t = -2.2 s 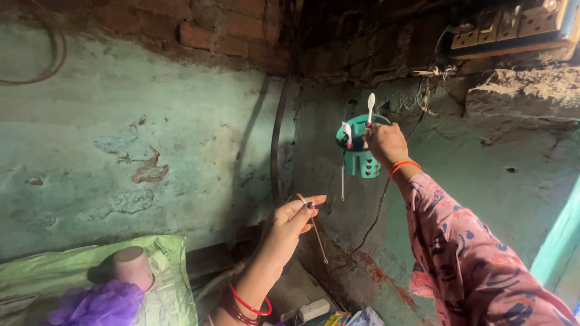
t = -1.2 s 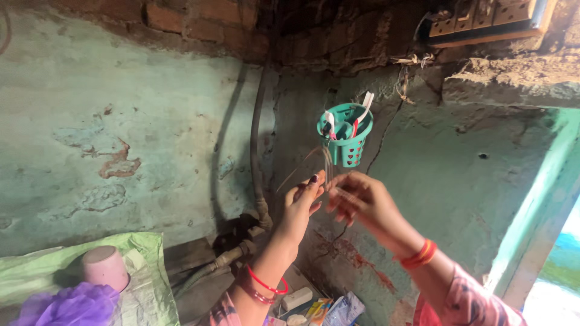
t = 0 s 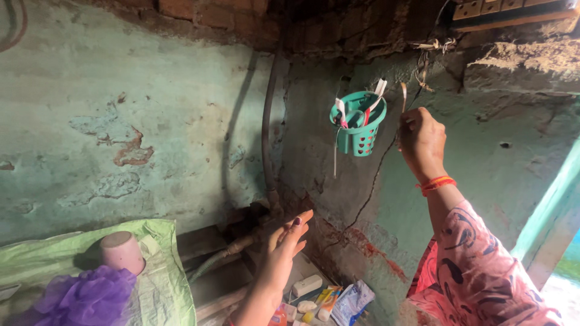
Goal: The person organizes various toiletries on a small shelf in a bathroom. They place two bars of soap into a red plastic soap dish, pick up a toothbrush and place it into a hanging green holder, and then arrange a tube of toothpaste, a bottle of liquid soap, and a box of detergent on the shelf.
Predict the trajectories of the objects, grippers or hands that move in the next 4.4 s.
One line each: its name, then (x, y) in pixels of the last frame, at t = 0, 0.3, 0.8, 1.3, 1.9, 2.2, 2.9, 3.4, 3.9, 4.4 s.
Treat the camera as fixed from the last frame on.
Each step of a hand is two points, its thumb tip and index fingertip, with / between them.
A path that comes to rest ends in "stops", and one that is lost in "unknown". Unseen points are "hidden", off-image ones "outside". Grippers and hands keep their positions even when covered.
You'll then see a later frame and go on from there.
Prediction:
thin metal tongue cleaner: (403, 109) (422, 100) (390, 127) (399, 127) (385, 151) stops
white tube with orange label: hidden outside outside outside outside outside (303, 319) (256, 298) outside (196, 319)
red plastic double soap dish: hidden hidden outside outside outside outside outside outside outside (223, 320)
orange bottle with purple cap: (280, 315) (280, 315) (280, 315) (280, 315) (280, 315) (280, 315) (280, 315) (280, 315) (261, 307) (264, 305)
left hand: (296, 220)/(310, 213) (289, 222)/(303, 215) (287, 234)/(299, 224) (281, 249)/(292, 239) (290, 268)/(298, 258) (301, 297)/(308, 289) (270, 320)/(271, 308) (255, 313)/(258, 307) outside outside/(207, 324)
right hand: (405, 123)/(403, 119) (423, 113)/(423, 112) (394, 143)/(387, 139) (385, 151)/(393, 133) (349, 227)/(356, 217) (336, 300)/(333, 298) (318, 322)/(324, 318) (273, 296)/(271, 283) outside outside/(248, 306)

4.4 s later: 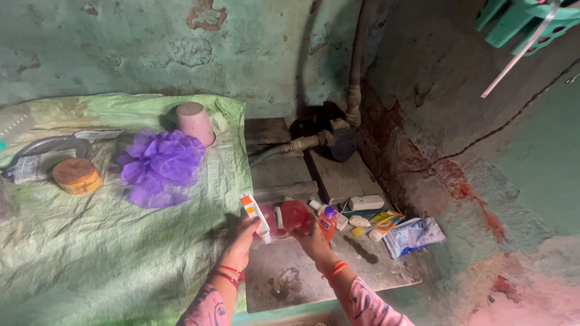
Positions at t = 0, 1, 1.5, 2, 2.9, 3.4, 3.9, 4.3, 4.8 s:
white tube with orange label: (256, 217) (287, 228) (288, 228) (293, 232) (294, 233) (299, 229) (338, 213) (344, 204) (337, 204)
orange bottle with purple cap: (327, 224) (323, 211) (317, 205) stops
small white bottle: (338, 219) (338, 219) hidden hidden (328, 205) stops
left hand: (257, 221)/(264, 217) (287, 233)/(284, 235) (287, 234)/(286, 235) (291, 236)/(290, 237) (291, 239)/(288, 241) (296, 234)/(299, 237) (304, 237)/(297, 221) (284, 253)/(276, 226) (279, 259)/(276, 238)
right hand: (292, 230)/(304, 213) (319, 212)/(327, 202) (329, 205)/(332, 198) (323, 221)/(328, 218) (325, 219)/(333, 215) (330, 218)/(335, 214) (335, 229)/(335, 226) (338, 208)/(347, 202) (331, 203)/(338, 206)

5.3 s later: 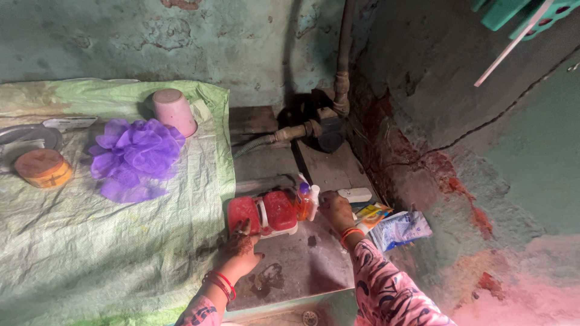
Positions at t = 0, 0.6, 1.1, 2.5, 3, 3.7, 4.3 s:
white tube with orange label: (324, 201) (323, 205) (323, 209) (322, 221) (322, 221) hidden hidden
yellow tube: (367, 212) (367, 212) (367, 212) (360, 207) (329, 207) (324, 216) (324, 216)
right hand: (322, 205)/(322, 197) (324, 205)/(323, 203) (327, 220)/(327, 213) (366, 223)/(369, 210) (337, 224)/(337, 212) (344, 225)/(343, 215) (358, 227)/(365, 222)

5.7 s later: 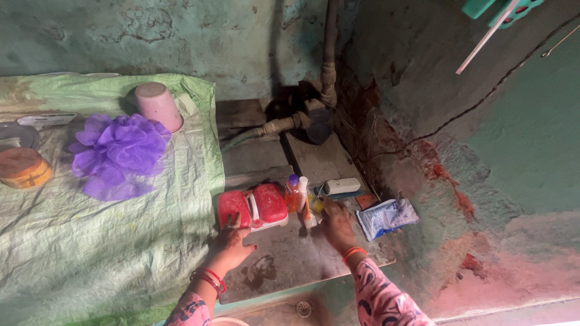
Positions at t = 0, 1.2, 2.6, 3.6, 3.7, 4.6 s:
blue Surf Excel detergent pouch: (387, 218) (387, 218) (391, 216) (300, 250) (291, 258) (269, 286)
left hand: (256, 248)/(251, 228) (255, 249)/(250, 229) (256, 248)/(251, 229) (297, 267)/(292, 258) (290, 272)/(290, 264) (257, 280)/(254, 254)
right hand: (324, 219)/(324, 198) (303, 224)/(314, 213) (366, 221)/(373, 217) (307, 244)/(303, 243) (302, 245)/(297, 242) (290, 275)/(276, 263)

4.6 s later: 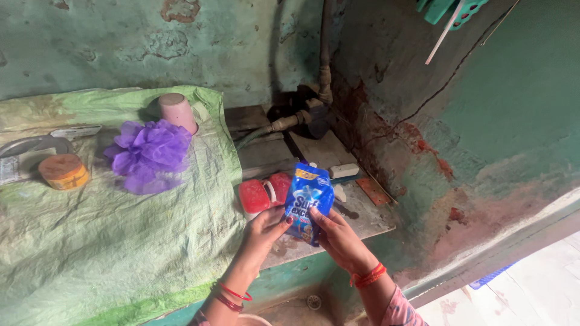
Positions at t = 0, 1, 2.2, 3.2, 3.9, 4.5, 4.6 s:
blue Surf Excel detergent pouch: (307, 204) (305, 207) (375, 189) (381, 181) (381, 181) (374, 184) (373, 181)
small white soap piece: (339, 193) (339, 193) (339, 193) (333, 192) (342, 164) stops
left hand: (290, 221)/(283, 208) (300, 221)/(301, 215) (330, 218)/(324, 199) (306, 211)/(307, 203) (296, 212)/(297, 205) (309, 212)/(310, 205) (308, 212)/(309, 205)
right hand: (316, 210)/(303, 207) (310, 227)/(307, 219) (368, 206)/(367, 205) (332, 198)/(332, 186) (348, 173)/(350, 162) (373, 194)/(374, 194) (372, 190)/(374, 191)

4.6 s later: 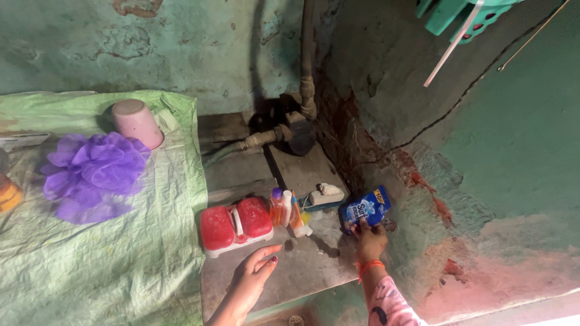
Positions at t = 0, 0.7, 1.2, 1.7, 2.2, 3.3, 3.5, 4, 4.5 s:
blue Surf Excel detergent pouch: (365, 210) (368, 198) (370, 198) stops
round orange tin: (9, 194) (9, 194) (9, 194) (9, 194) (9, 194) (8, 190) (19, 203) (209, 255) (340, 234)
left hand: (276, 260)/(280, 248) (270, 264)/(274, 251) (268, 263)/(273, 250) (263, 258)/(264, 251) (172, 247)/(183, 247) (39, 201)/outside (61, 217)/outside (217, 280)/(175, 228) (290, 293)/(283, 252)
right hand: (364, 219)/(366, 218) (374, 210)/(377, 208) (377, 211)/(382, 208) (312, 222)/(303, 228) (218, 242)/(211, 247) (134, 275)/(132, 269) (124, 273)/(129, 261) (233, 257)/(236, 246) (348, 235)/(346, 230)

